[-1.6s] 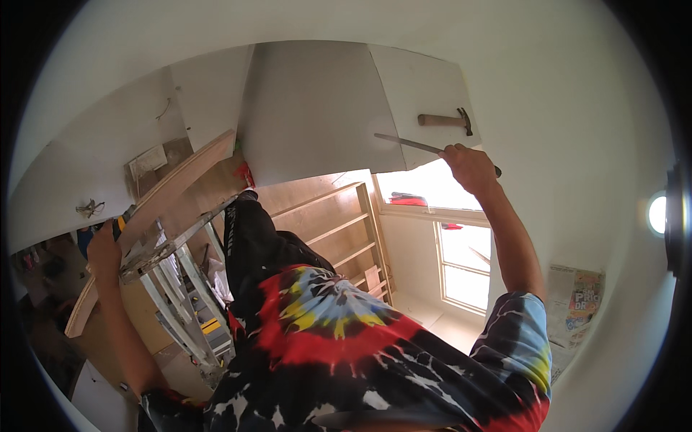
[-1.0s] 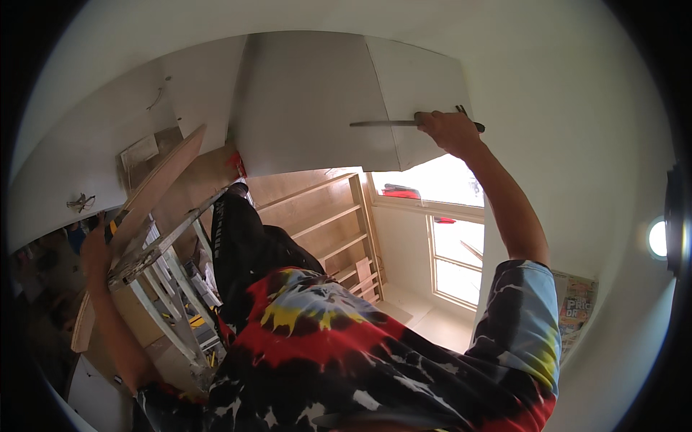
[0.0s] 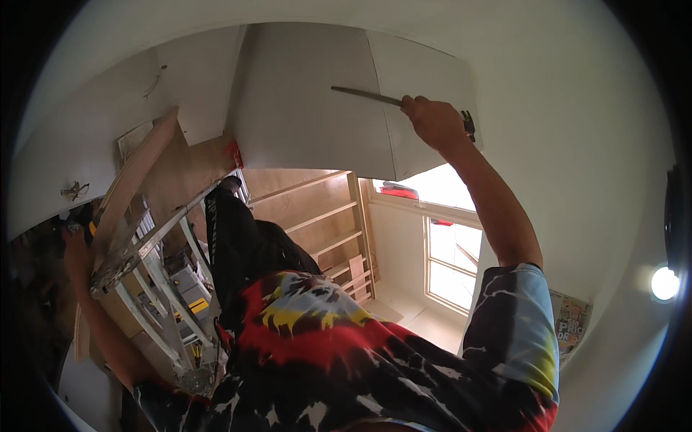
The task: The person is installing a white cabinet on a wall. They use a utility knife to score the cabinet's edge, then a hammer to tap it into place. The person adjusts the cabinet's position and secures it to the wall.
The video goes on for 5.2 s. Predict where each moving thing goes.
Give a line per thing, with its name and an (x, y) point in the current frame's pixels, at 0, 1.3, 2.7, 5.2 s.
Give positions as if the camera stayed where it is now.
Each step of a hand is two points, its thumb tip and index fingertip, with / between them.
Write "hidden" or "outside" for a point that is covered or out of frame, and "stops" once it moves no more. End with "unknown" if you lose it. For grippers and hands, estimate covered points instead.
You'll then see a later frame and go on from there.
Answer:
metal file with red and black handle: (398, 103) (408, 89) (438, 71) (426, 60)
black and yellow utility knife: (90, 232) (92, 236) (94, 242) (104, 226)
left hand: (83, 241)/(78, 225) (83, 249)/(82, 231) (86, 252)/(84, 240) (100, 240)/(96, 233)
right hand: (411, 120)/(417, 114) (420, 104)/(425, 97) (443, 70)/(449, 69) (469, 139)/(463, 144)

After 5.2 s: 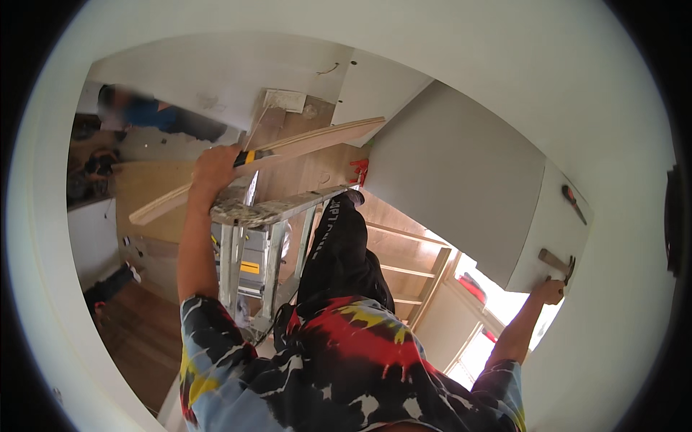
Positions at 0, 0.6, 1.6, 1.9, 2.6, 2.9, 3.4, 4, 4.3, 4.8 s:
long notched plywood board: (254, 162) (230, 160) (215, 174) (209, 162) (187, 185) (200, 190) (226, 163) (270, 176) (277, 173) (296, 179)
black and yellow utility knife: (244, 158) (261, 162) (280, 167) (296, 158) (285, 195) (274, 185) (231, 119) (286, 142) (321, 148) (360, 176)
left hand: (233, 166)/(232, 157) (248, 159)/(251, 152) (257, 173)/(269, 157) (261, 170)/(276, 150) (244, 200)/(261, 178) (229, 202)/(241, 182) (229, 144)/(222, 145) (272, 159)/(274, 143) (307, 168)/(317, 148) (279, 169)/(295, 144)
right hand: (562, 281)/(556, 282) (266, 170)/(269, 150) (282, 183)/(281, 163) (304, 174)/(308, 162) (361, 170)/(366, 134) (331, 190)/(323, 167) (298, 165)/(288, 146) (304, 165)/(295, 155) (298, 178)/(299, 155) (315, 191)/(323, 176)

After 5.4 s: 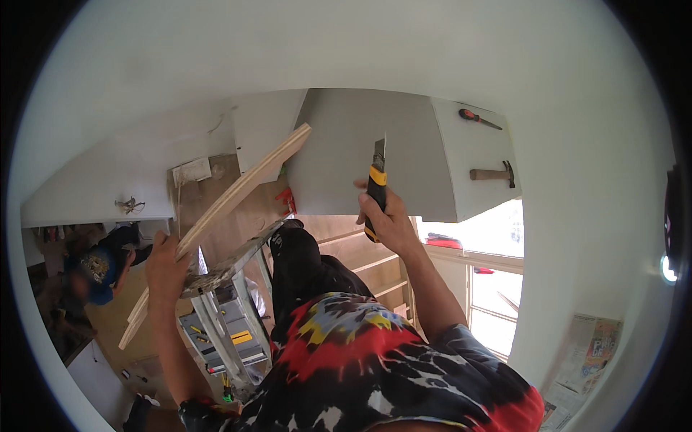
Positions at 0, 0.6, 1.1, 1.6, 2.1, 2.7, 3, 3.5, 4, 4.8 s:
black and yellow utility knife: (376, 188) (455, 134) (478, 121) (480, 133) (477, 118) (489, 174) (478, 121) (483, 158) (498, 214) (501, 222)
left hand: (188, 255)/(177, 248) (194, 252)/(182, 243) (182, 251)/(171, 245) (178, 256)/(170, 247) (172, 251)/(165, 237) (179, 250)/(173, 237) (177, 252)/(172, 239) (173, 248)/(166, 233) (176, 253)/(170, 241) (178, 258)/(171, 244)
right hand: (361, 193)/(361, 186) (447, 129)/(446, 121) (435, 104)/(434, 101) (438, 126)/(435, 125) (435, 109)/(432, 110) (450, 170)/(444, 168) (435, 114)/(429, 113) (443, 151)/(440, 151) (459, 211)/(454, 207) (463, 215)/(457, 210)

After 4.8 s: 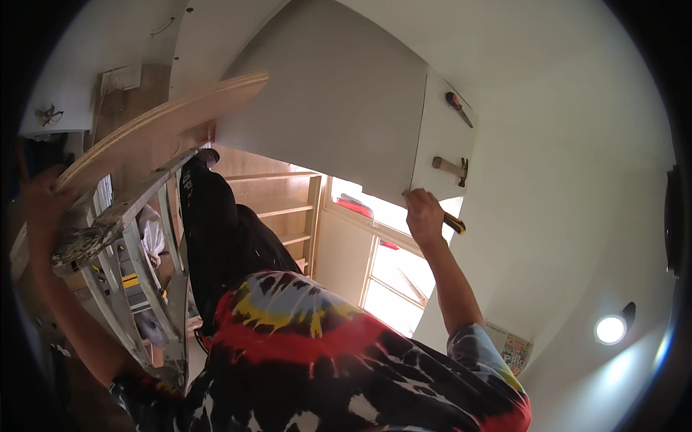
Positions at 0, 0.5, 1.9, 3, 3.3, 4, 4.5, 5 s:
long notched plywood board: (114, 151) (103, 156) (100, 152) (111, 137) (104, 135) (102, 139) (97, 144) (104, 138)
black and yellow utility knife: (450, 220) (465, 121) (458, 113) (438, 255) (423, 203) (432, 159) (433, 117) (437, 123)
left hand: (69, 193)/(64, 171) (64, 195)/(64, 174) (59, 193)/(52, 177) (65, 184)/(61, 169) (61, 181)/(57, 162) (59, 183)/(53, 164) (63, 189)/(57, 161) (64, 188)/(61, 170)
right hand: (410, 199)/(405, 192) (423, 91)/(420, 89) (421, 79)/(420, 76) (408, 227)/(407, 219) (401, 172)/(413, 168) (408, 123)/(413, 124) (410, 82)/(415, 84) (419, 82)/(423, 83)

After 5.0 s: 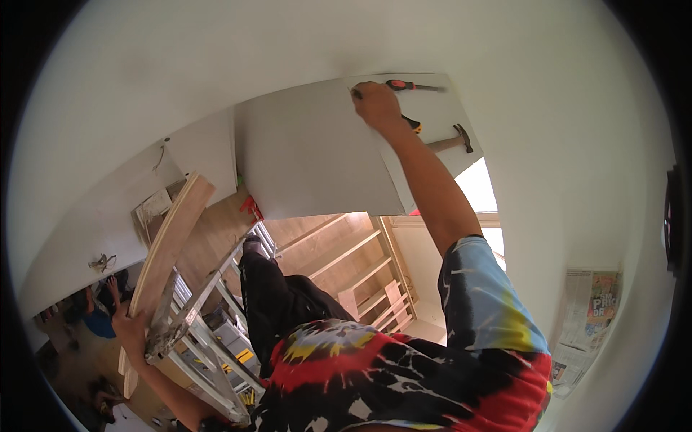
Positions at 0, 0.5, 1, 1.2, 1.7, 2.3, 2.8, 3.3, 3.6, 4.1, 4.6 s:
long notched plywood board: (155, 272) (155, 274) (158, 275) (157, 277) (158, 276) (160, 280) stops
black and yellow utility knife: (398, 116) (435, 132) (403, 111) (374, 103) (402, 107) (395, 104) (395, 101) (398, 105) (399, 106) (403, 113) (399, 113)
right hand: (356, 93)/(362, 91) (412, 80)/(411, 86) (384, 103)/(391, 101) (363, 112)/(371, 101) (373, 91)/(384, 101) (368, 91)/(381, 100) (371, 90)/(379, 97) (368, 95)/(381, 102) (370, 97)/(380, 104) (370, 102)/(382, 110) (372, 103)/(383, 110)

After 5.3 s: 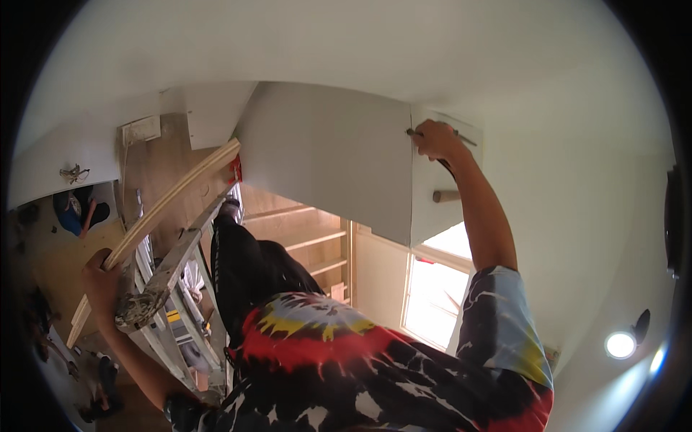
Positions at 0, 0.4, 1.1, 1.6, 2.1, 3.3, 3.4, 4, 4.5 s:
long notched plywood board: (136, 232) (139, 227) (145, 225) (139, 217) (138, 214) (137, 219) (133, 218) (137, 219) (131, 224)
black and yellow utility knife: (437, 153) (435, 155) (428, 132) (436, 177) (431, 196) (453, 139) (453, 127) (456, 132) (456, 197)
left hand: (112, 263)/(107, 254) (112, 261)/(107, 250) (113, 260)/(107, 248) (111, 257)/(103, 241) (110, 253)/(105, 238) (112, 259)/(106, 248) (112, 259)/(106, 248) (110, 258)/(106, 247) (111, 256)/(107, 242)
right hand: (418, 136)/(425, 146) (419, 145)/(424, 151) (410, 124)/(423, 129) (429, 150)/(428, 158) (424, 178)/(423, 169) (414, 135)/(410, 134) (413, 117)/(410, 118) (411, 126)/(408, 125) (414, 184)/(410, 183)

